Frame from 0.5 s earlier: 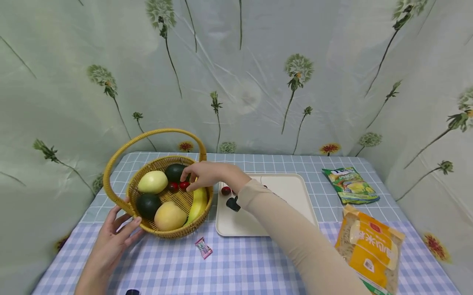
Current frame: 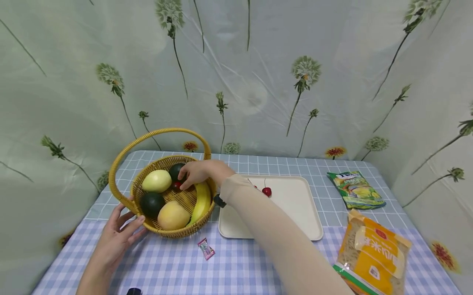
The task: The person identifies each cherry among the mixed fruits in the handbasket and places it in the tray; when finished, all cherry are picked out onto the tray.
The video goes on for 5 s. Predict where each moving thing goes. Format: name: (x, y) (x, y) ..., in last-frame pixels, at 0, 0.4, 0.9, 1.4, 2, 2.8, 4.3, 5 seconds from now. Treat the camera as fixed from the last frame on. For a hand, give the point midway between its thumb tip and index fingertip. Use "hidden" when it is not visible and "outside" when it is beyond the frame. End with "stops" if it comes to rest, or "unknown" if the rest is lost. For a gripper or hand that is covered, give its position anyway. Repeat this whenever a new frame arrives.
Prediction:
red cherry: (185, 189) (182, 192) (178, 195) (180, 197) (179, 196) (211, 183) (281, 192) (279, 192)
right hand: (176, 185) (174, 186) (176, 193) (179, 200) (179, 199) (207, 187) (279, 193) (278, 193)

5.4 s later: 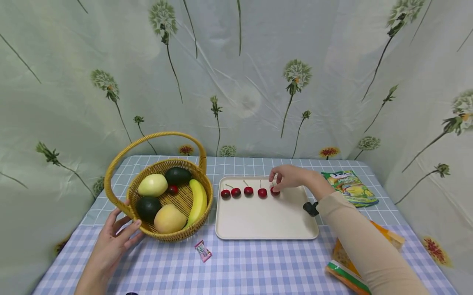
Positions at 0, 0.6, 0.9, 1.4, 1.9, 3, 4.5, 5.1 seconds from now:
right hand: (270, 188) (242, 181) (219, 183) (190, 185) (173, 186) (165, 198) stops

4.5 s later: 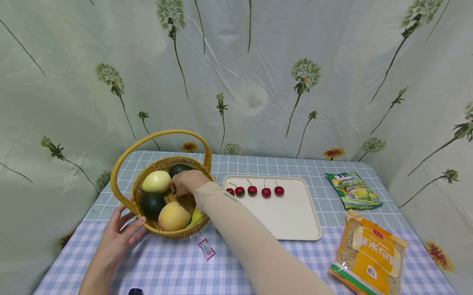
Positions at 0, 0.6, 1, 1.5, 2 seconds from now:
red cherry: hidden hidden (197, 180) (227, 175) (279, 180)
right hand: (172, 198) (173, 197) (189, 188) (221, 179) (275, 184)

